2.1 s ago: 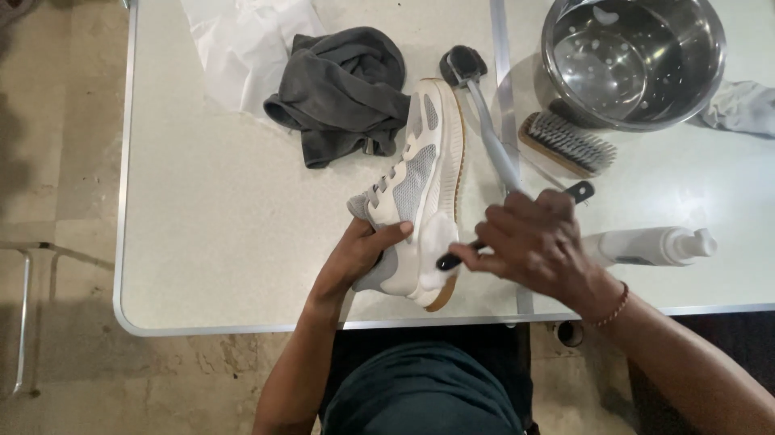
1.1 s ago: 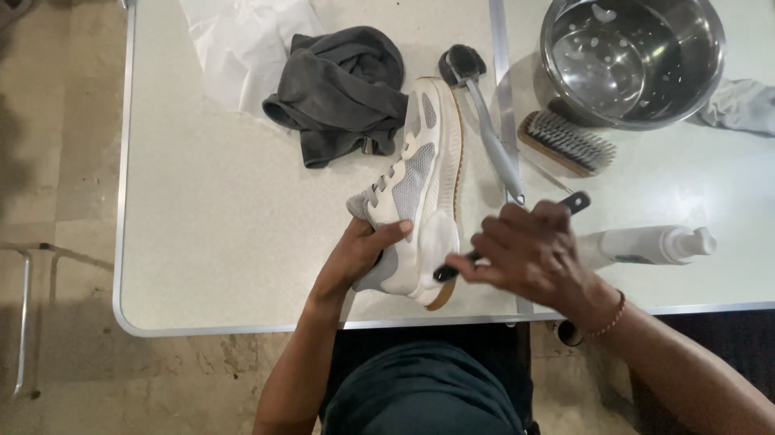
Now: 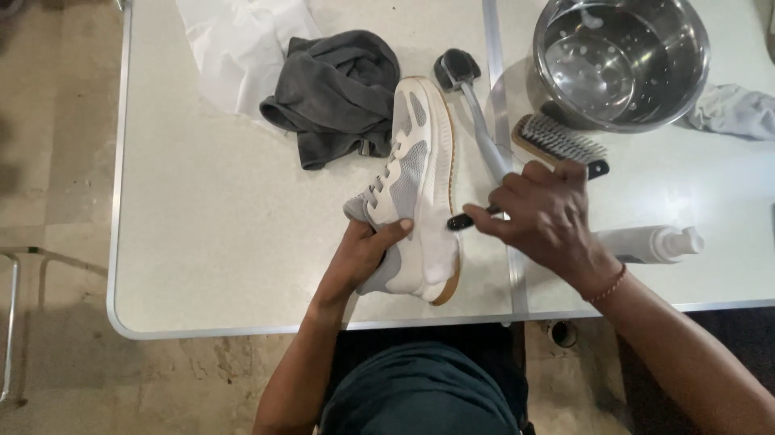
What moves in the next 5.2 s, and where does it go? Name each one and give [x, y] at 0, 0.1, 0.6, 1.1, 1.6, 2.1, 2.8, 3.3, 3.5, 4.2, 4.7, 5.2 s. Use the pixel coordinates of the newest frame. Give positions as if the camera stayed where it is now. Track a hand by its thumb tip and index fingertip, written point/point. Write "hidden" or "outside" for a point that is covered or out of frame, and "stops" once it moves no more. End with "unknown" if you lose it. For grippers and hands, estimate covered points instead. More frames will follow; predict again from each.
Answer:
white and grey sneaker: [412, 191] [410, 194] [410, 191] [411, 189] [414, 189] [414, 187] [415, 187] [407, 183] [396, 160] [372, 169] stops
small black-handled brush: [528, 196] [521, 223] [529, 233] [510, 255] [526, 221] [515, 234] [525, 223] [520, 220] [507, 234] [525, 220] [517, 220] [524, 220]
left hand: [409, 222]/[411, 193] [406, 224]/[409, 196] [408, 218]/[411, 192] [408, 221]/[408, 187] [410, 221]/[413, 194] [410, 218]/[412, 191] [410, 220]/[410, 188] [412, 222]/[408, 187] [413, 214]/[393, 174] [402, 209]/[370, 174] [401, 208]/[368, 174] [398, 205]/[375, 175]
right hand: [468, 204]/[503, 210] [464, 235]/[494, 237] [465, 245]/[496, 244] [449, 269]/[480, 269] [465, 228]/[496, 230] [450, 250]/[483, 247] [459, 235]/[489, 234] [458, 231]/[490, 233] [442, 247]/[477, 251] [463, 203]/[491, 218] [455, 212]/[480, 222] [459, 206]/[488, 218]

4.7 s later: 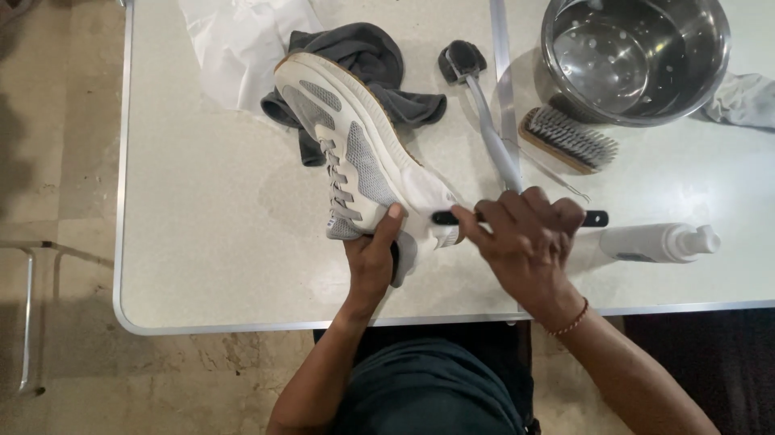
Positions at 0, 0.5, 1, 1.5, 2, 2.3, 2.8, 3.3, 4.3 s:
small black-handled brush: [519, 219] [526, 219] [520, 209] [524, 225] [516, 242] [502, 231] [504, 240] [511, 232] [506, 229]
left hand: [401, 207]/[367, 172] [397, 203]/[374, 173] [397, 201]/[371, 169] [395, 202]/[366, 169] [395, 195]/[354, 161] [415, 204]/[375, 166] [407, 202]/[365, 167] [417, 208]/[369, 171] [426, 210]/[392, 171]
right hand: [456, 211]/[481, 221] [459, 205]/[489, 217] [456, 198]/[482, 215] [465, 206]/[489, 216] [462, 226]/[466, 219] [450, 214]/[455, 204] [450, 220]/[454, 208] [458, 215]/[464, 206] [453, 210]/[457, 200]

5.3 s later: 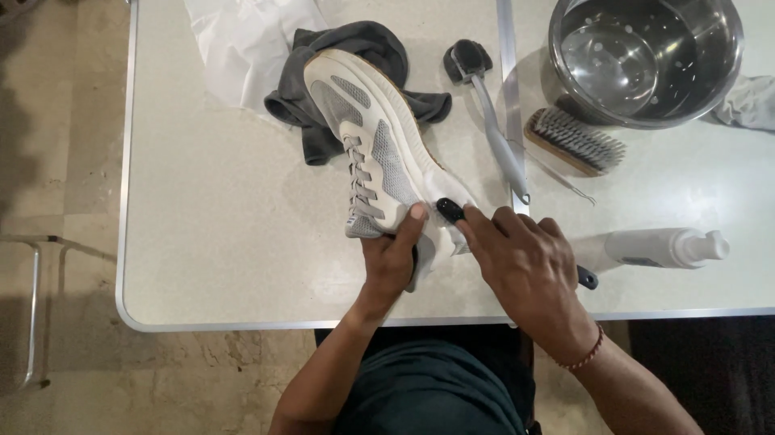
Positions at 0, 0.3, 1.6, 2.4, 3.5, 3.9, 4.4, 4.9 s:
small black-handled brush: [517, 244] [515, 232] [521, 252] [523, 248] [536, 259] [524, 247] [534, 257] [537, 256]
right hand: [462, 222]/[465, 214] [461, 214]/[463, 206] [468, 232]/[470, 217] [471, 226]/[473, 214] [476, 236]/[484, 220] [467, 226]/[475, 211] [478, 235]/[484, 221] [479, 233]/[486, 218]

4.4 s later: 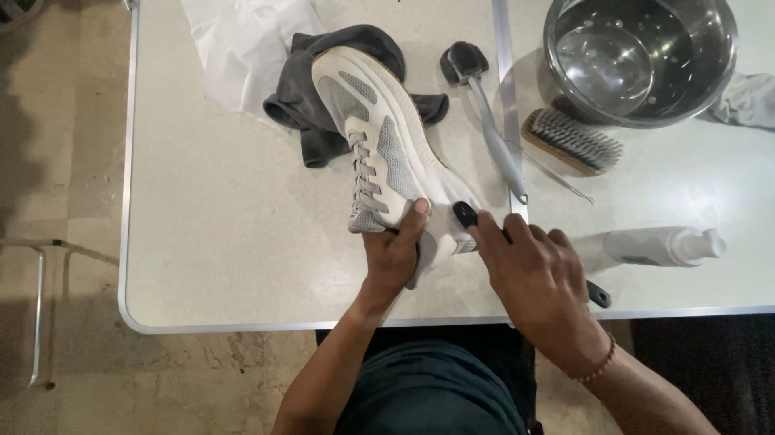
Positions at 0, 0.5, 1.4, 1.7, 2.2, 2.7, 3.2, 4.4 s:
small black-handled brush: [530, 255] [533, 254] [527, 249] [531, 248] [529, 252] [520, 233] [526, 247] [533, 257]
left hand: [423, 203]/[397, 169] [424, 199]/[387, 159] [427, 204]/[393, 167] [430, 200]/[390, 161] [428, 205]/[390, 166] [438, 207]/[403, 167] [429, 204]/[391, 166] [424, 197]/[381, 155]
right hand: [475, 234]/[481, 220] [476, 232]/[483, 217] [470, 229]/[476, 217] [474, 227]/[482, 215] [471, 231]/[479, 217] [467, 208]/[473, 194] [471, 227]/[478, 214] [480, 237]/[481, 223]

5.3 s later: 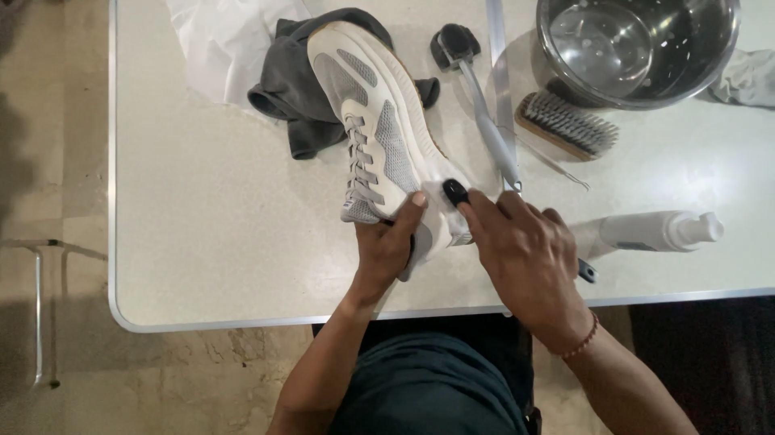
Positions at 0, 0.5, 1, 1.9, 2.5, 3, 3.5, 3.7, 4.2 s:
white and grey sneaker: [387, 143] [392, 143] [399, 147] [401, 149] [379, 178] [374, 169] stops
small black-handled brush: [519, 232] [516, 210] [525, 196] [531, 197] [526, 224] [517, 220] stops
left hand: [423, 196]/[384, 152] [428, 201]/[398, 160] [429, 201]/[405, 163] [424, 198]/[406, 163] [361, 246]/[353, 269] unknown
right hand: [465, 210]/[469, 196] [460, 187]/[466, 180] [470, 172]/[481, 177] [475, 178]/[485, 181] [516, 202]/[508, 194] [508, 199]/[501, 194] [504, 200]/[495, 197] stops

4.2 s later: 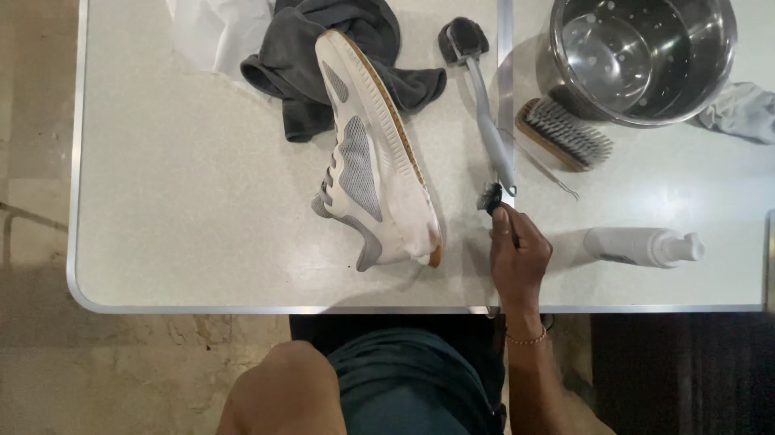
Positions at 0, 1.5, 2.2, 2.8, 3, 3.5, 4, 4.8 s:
white and grey sneaker: [375, 162] [375, 162] [374, 164] [375, 165] [374, 165] [373, 168] [374, 167] [401, 136]
small black-handled brush: [512, 233] [516, 240] [516, 238] [519, 241] [519, 241] [517, 243] [517, 243] [515, 252]
left hand: [367, 3]/[374, 11] [297, 376]/[327, 371] [346, 236]/[356, 250] [359, 236]/[369, 240] [363, 237]/[370, 238] [362, 240]/[370, 240] [364, 236]/[370, 236] [432, 204]/[384, 141]

